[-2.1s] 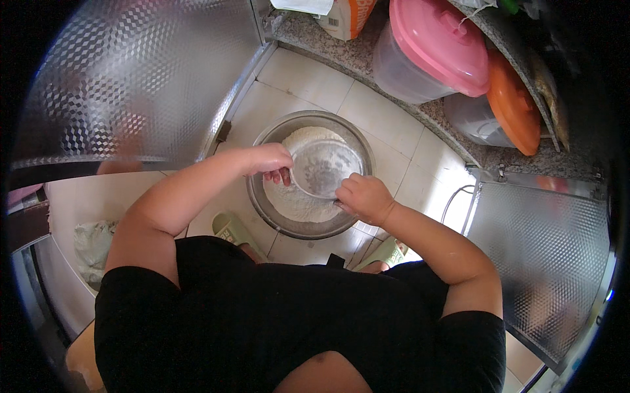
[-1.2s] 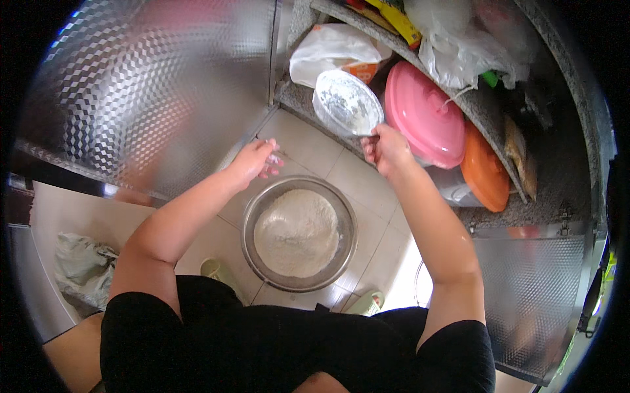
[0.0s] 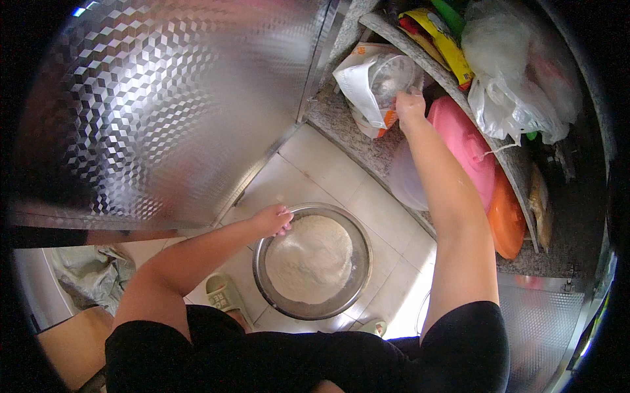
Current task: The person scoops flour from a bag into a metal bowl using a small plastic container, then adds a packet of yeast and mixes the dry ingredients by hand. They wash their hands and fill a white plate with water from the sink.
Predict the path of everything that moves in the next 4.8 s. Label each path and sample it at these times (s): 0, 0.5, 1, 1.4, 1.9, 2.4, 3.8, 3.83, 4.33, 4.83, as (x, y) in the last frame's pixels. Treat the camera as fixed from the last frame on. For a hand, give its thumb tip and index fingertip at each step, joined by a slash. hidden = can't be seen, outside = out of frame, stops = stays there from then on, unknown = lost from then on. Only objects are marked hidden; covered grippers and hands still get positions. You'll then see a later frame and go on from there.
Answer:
metal bowl of flour: (311, 260) (311, 260) (309, 258) (332, 267) (377, 337) (474, 365) outside outside outside outside
metal-lined cabinet door: (172, 118) (172, 118) (160, 118) (156, 109) (192, 140) (283, 62) (300, 42) (300, 42) (300, 42) hidden
metal-lined cabinet door: (539, 329) (539, 329) (539, 329) (539, 329) (539, 329) (539, 329) (426, 179) (423, 176) (437, 178) (437, 178)
left hand: (291, 214)/(289, 219) (212, 247)/(202, 251) (205, 238)/(196, 234) (169, 241)/(166, 231) (191, 282)/(181, 268) (319, 238)/(338, 225) (377, 227)/(393, 212) (371, 234)/(386, 219) (409, 376)/(412, 364) outside
right hand: (400, 93)/(405, 86) (369, 252)/(382, 248) (348, 281)/(345, 278) (371, 296)/(368, 294) (402, 386)/(396, 377) outside outside outside outside outside

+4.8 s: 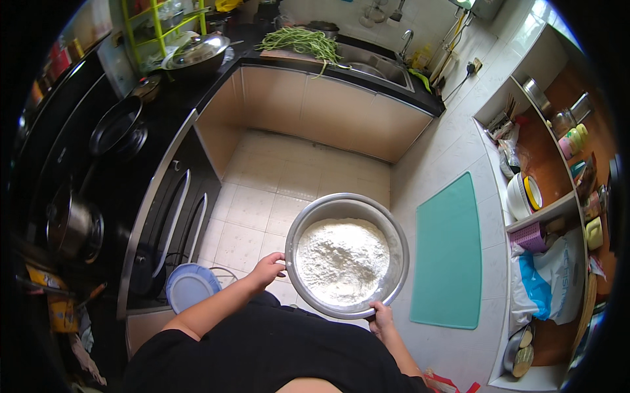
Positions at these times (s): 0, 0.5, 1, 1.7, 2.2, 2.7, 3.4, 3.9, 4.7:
metal bowl of flour: (346, 255) (360, 180) (381, 131) (297, 64) (291, 53) (292, 47) (294, 55) (297, 60) (232, 45)
steel basin with domed lid: (197, 54) (197, 54) (197, 54) (197, 54) (197, 54) (201, 48) (227, 31) (237, 23) (233, 10)
left hand: (288, 266)/(291, 261) (319, 167)/(314, 169) (352, 116)/(348, 116) (270, 62)/(269, 64) (161, 75)/(163, 80) (173, 57)/(172, 64) (212, 44)/(199, 50) (229, 36)/(217, 41) (204, 46)/(204, 49)
right hand: (370, 303)/(369, 298) (384, 224)/(380, 226) (406, 161)/(400, 165) (333, 74)/(330, 76) (325, 49)/(319, 55) (320, 46)/(314, 52) (317, 58)/(311, 62) (319, 65)/(314, 69) (270, 35)/(268, 39)

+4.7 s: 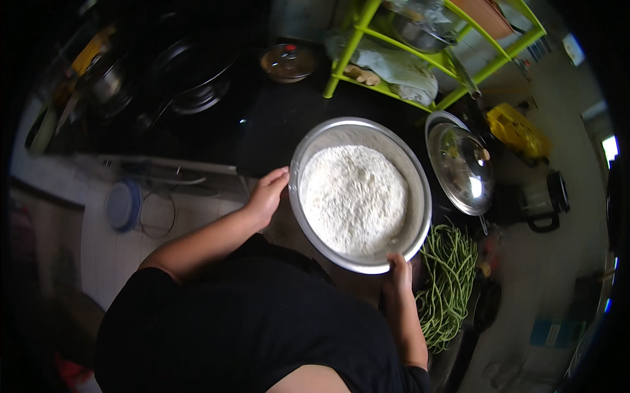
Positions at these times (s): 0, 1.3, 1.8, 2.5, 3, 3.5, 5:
metal bowl of flour: (359, 195) (319, 130) (312, 120) stops
foil yeast packet: hidden hidden hidden hidden hidden outside (342, 120)
left hand: (288, 171)/(296, 169) (253, 19)/(255, 7) outside outside outside outside (324, 125)/(324, 129)
right hand: (390, 256)/(389, 250) (373, 157)/(377, 152) (299, 95)/(297, 91) outside outside outside (342, 133)/(344, 130)

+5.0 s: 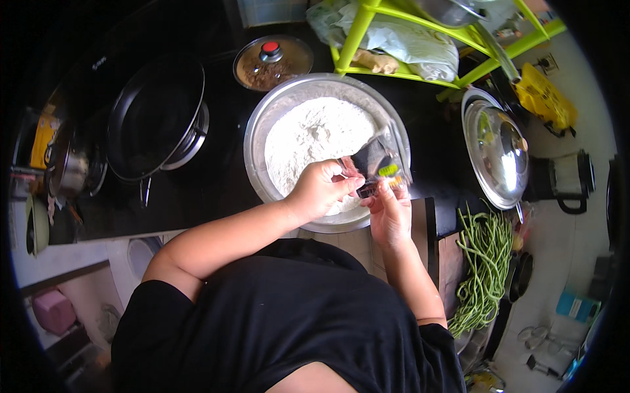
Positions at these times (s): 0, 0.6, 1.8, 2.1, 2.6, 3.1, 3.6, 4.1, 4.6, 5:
foil yeast packet: (378, 163) (360, 144) (336, 155) (340, 156) (345, 164) (368, 154) (435, 153) (428, 164) (424, 167) (390, 156)
left hand: (360, 182)/(359, 184) (293, 149)/(308, 148) (330, 148)/(342, 143) (330, 145)/(340, 144) (332, 155)/(344, 155) (328, 159)/(338, 162) (355, 114)/(360, 114) (331, 117)/(334, 120) (347, 97)/(354, 100) (363, 129)/(364, 119)
right hand: (383, 183)/(382, 173) (376, 156)/(374, 154) (365, 159)/(363, 147) (361, 166)/(365, 159) (361, 169)/(365, 156) (383, 163)/(388, 158) (441, 167)/(442, 162) (433, 175)/(434, 170) (429, 178)/(429, 174) (404, 170)/(408, 166)

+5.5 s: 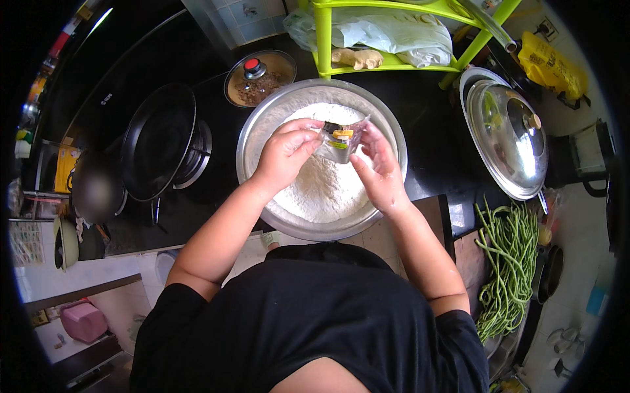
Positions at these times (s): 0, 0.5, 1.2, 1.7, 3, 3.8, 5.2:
foil yeast packet: (341, 139) (334, 158) (321, 166) (318, 162) (350, 162) (365, 163) (176, 282)
left hand: (318, 143)/(320, 139) (315, 160)/(313, 156) (308, 166)/(311, 161) (306, 166)/(309, 163) (303, 174)/(300, 167) (307, 182)/(304, 167) (165, 346)/(167, 335)
right hand: (353, 157)/(365, 124) (346, 168)/(351, 163) (343, 179)/(349, 175) (349, 179)/(353, 171) (368, 177)/(371, 175) (387, 177)/(388, 176) (177, 309)/(178, 305)

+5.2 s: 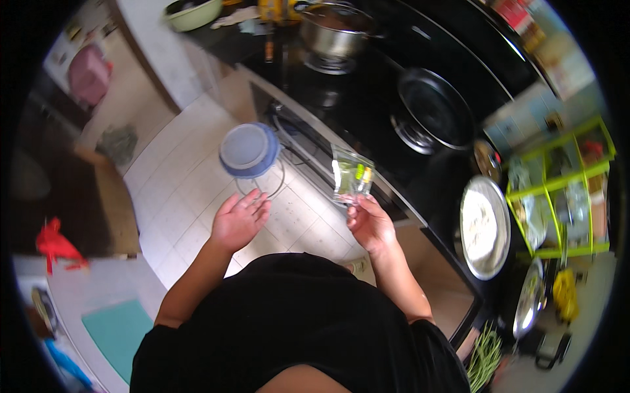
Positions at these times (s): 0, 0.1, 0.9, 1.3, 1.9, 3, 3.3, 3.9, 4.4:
foil yeast packet: (352, 177) (356, 180) (480, 294) (500, 272) stops
left hand: (240, 194)/(260, 191) (239, 191)/(260, 188) (443, 197)/(450, 207) (476, 202)/(470, 208) (483, 205)/(482, 208) (477, 205)/(473, 203) (478, 211)/(473, 216) (473, 213)/(466, 214) (476, 219)/(471, 228)
right hand: (365, 198)/(362, 196) (367, 201)/(367, 201) (478, 303)/(476, 301) (504, 274)/(506, 271) (486, 230)/(487, 227) (479, 217)/(481, 220) (478, 215)/(474, 219) (484, 236)/(481, 239) (475, 226)/(469, 229)

